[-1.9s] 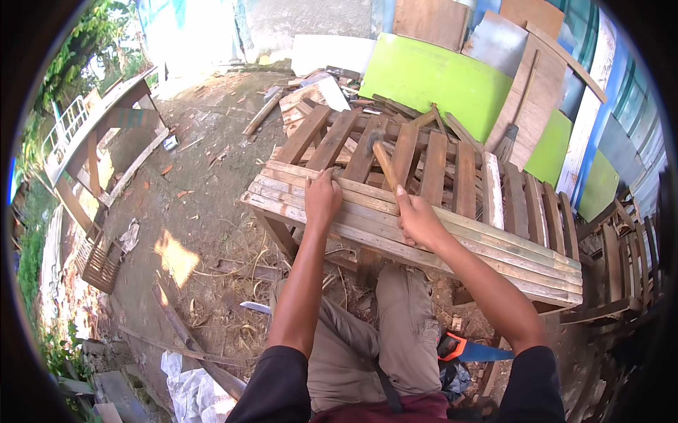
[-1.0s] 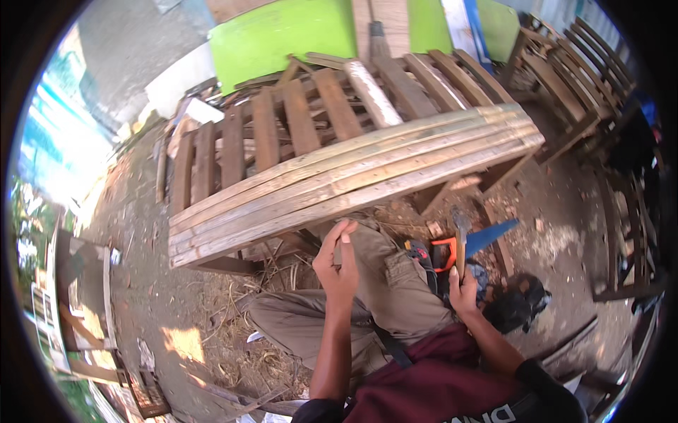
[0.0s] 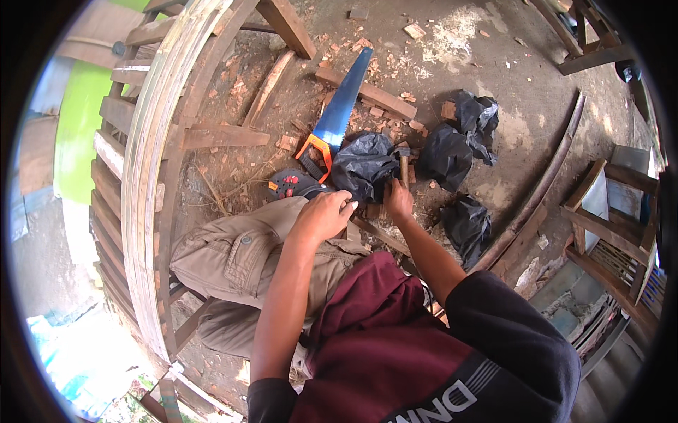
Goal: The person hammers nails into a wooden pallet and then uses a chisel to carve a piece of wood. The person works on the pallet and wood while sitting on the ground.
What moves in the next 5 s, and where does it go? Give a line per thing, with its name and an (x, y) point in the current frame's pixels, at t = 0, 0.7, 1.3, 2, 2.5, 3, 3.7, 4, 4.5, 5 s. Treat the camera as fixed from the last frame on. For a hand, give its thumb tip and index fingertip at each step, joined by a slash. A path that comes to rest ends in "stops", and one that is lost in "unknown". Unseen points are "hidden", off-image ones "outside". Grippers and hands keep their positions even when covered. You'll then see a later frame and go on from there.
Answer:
claw hammer with wooden handle: (405, 170) (402, 169) (402, 169) (404, 166) (405, 164) (401, 160) (67, 209) (87, 249) (101, 205) (101, 204)
small metal nail: hidden hidden hidden (349, 167) (345, 176) (323, 169) (93, 266) (118, 282) (134, 255) (138, 276)
left hand: (353, 203)/(346, 201) (346, 204)/(339, 205) (346, 202)/(338, 195) (348, 172)/(344, 167) (344, 180)/(338, 179) (321, 173)/(314, 176) (96, 272)/(90, 264) (118, 286)/(120, 282) (134, 261)/(136, 257) (137, 278)/(137, 277)
right hand: (386, 185)/(389, 183) (388, 181)/(384, 179) (381, 182)/(382, 178) (358, 163)/(350, 161) (393, 180)/(412, 170) (394, 176)/(403, 174) (102, 221)/(101, 202) (101, 251)/(110, 245) (117, 210)/(124, 209) (117, 212)/(124, 207)

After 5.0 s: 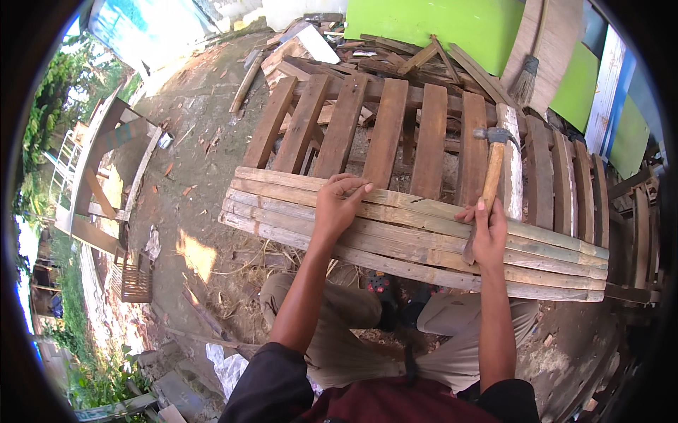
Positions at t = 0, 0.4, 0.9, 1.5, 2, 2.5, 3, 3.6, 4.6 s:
claw hammer with wooden handle: (493, 174) (492, 176) (490, 182) (390, 219) (387, 226) (400, 218) (387, 220) (392, 209) (363, 230)
left hand: (369, 186)/(367, 181) (372, 189)/(369, 183) (374, 189)/(370, 182) (374, 191)/(374, 182) (376, 191)/(375, 182) (370, 198)/(366, 178) (374, 206)/(361, 178) (371, 209)/(360, 181) (364, 204)/(354, 177)
right hand: (482, 201)/(474, 195) (482, 200)/(474, 194) (478, 198)/(473, 198) (407, 241)/(414, 228) (408, 243)/(415, 229) (416, 237)/(421, 224) (412, 242)/(418, 225) (423, 235)/(429, 224) (416, 256)/(404, 261)

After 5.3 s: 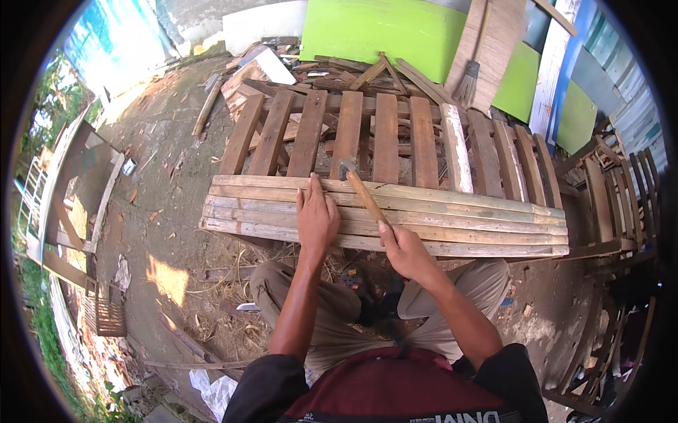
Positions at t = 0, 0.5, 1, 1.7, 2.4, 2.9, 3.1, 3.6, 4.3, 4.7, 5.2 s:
claw hammer with wooden handle: (366, 198) (563, 307) (495, 371) (503, 377) (503, 377) (483, 371) (489, 372) (483, 371) stops
left hand: (328, 199)/(313, 177) (470, 272)/(473, 269) (482, 360)/(488, 358) (477, 356)/(481, 354) (479, 358)/(483, 355) (480, 357)/(483, 355) (479, 357)/(483, 355) (477, 356)/(480, 354) (479, 356)/(484, 349) (485, 354)/(489, 351) (485, 358)/(490, 356)
right hand: (383, 225)/(385, 239) (504, 317)/(493, 317) (439, 368)/(444, 372) (430, 341)/(431, 336) (442, 345)/(440, 344) (439, 361)/(441, 362) (443, 360)/(446, 363) (425, 345)/(429, 340) (455, 340)/(457, 340) (481, 355)/(485, 354) (498, 350)/(492, 352)

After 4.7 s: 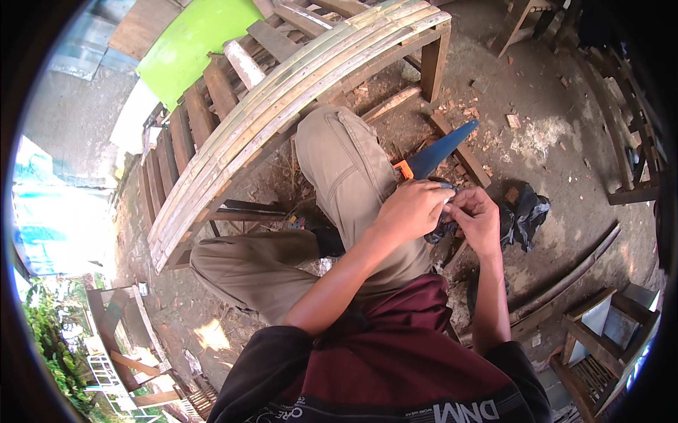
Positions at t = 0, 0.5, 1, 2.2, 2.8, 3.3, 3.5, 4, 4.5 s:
claw hammer with wooden handle: (458, 252) (458, 252) (466, 229) (187, 95) (217, 80) (222, 76) (215, 80) (216, 118) (185, 138)
small metal nail: (448, 204) (451, 202) (440, 199) (249, 166) (219, 140) stops
left hand: (442, 201)/(450, 193) (443, 206)/(450, 198) (435, 205)/(435, 195) (247, 172)/(243, 170) (216, 142)/(215, 141) stops
right hand: (447, 205)/(452, 200) (474, 184)/(472, 192) (452, 240)/(467, 240) (261, 99)/(264, 96) (263, 97)/(265, 96) (264, 92)/(268, 93) (257, 96)/(262, 97) (256, 140)/(268, 146) (226, 150)/(241, 149)

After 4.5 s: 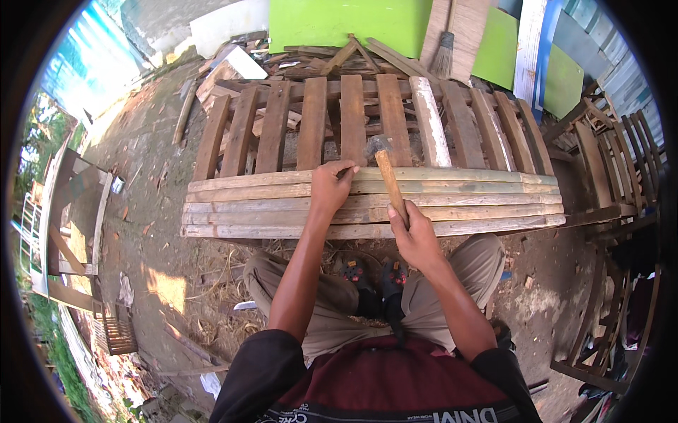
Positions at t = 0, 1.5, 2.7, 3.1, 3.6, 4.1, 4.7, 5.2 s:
claw hammer with wooden handle: (391, 184) (384, 174) (375, 186) (380, 172) (406, 139) (382, 167) (425, 172) (425, 164)
left hand: (357, 168)/(353, 162) (359, 170)/(353, 163) (361, 172)/(356, 165) (357, 174)/(355, 163) (349, 187)/(332, 166) stops
right hand: (392, 210)/(397, 214) (392, 204)/(396, 206) (387, 210)/(395, 214) (394, 200)/(398, 203) (429, 182)/(416, 177) (401, 206)/(390, 208) (426, 222)/(409, 228) (431, 222)/(408, 229)

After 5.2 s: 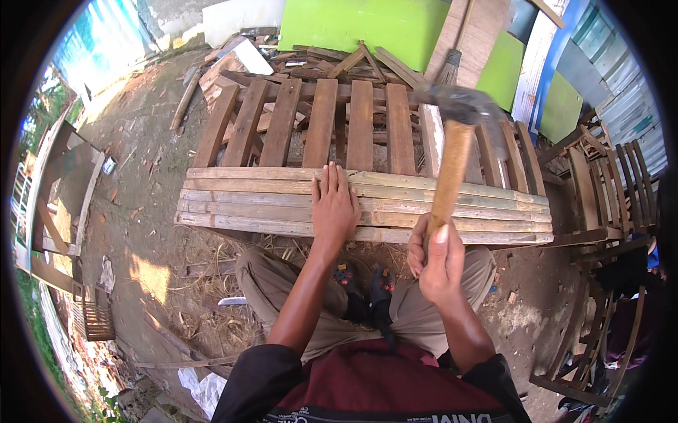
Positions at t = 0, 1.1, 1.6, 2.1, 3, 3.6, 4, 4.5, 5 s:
claw hammer with wooden handle: (451, 169) (552, 238) (554, 224) (499, 192) (455, 223) (439, 346) (433, 340) stops
left hand: (351, 189)/(336, 167) (351, 188)/(331, 164) (349, 201)/(329, 180) (346, 202)/(329, 181) (370, 211)/(363, 195) (461, 354)/(465, 351) (449, 345)/(450, 340) stops
right hand: (441, 227)/(415, 232) (491, 244)/(461, 219) (496, 245)/(465, 219) (455, 235)/(425, 234) (451, 272)/(440, 277) (431, 355)/(432, 361) (418, 342)/(424, 343) (413, 334)/(412, 333) (414, 334)/(413, 333)

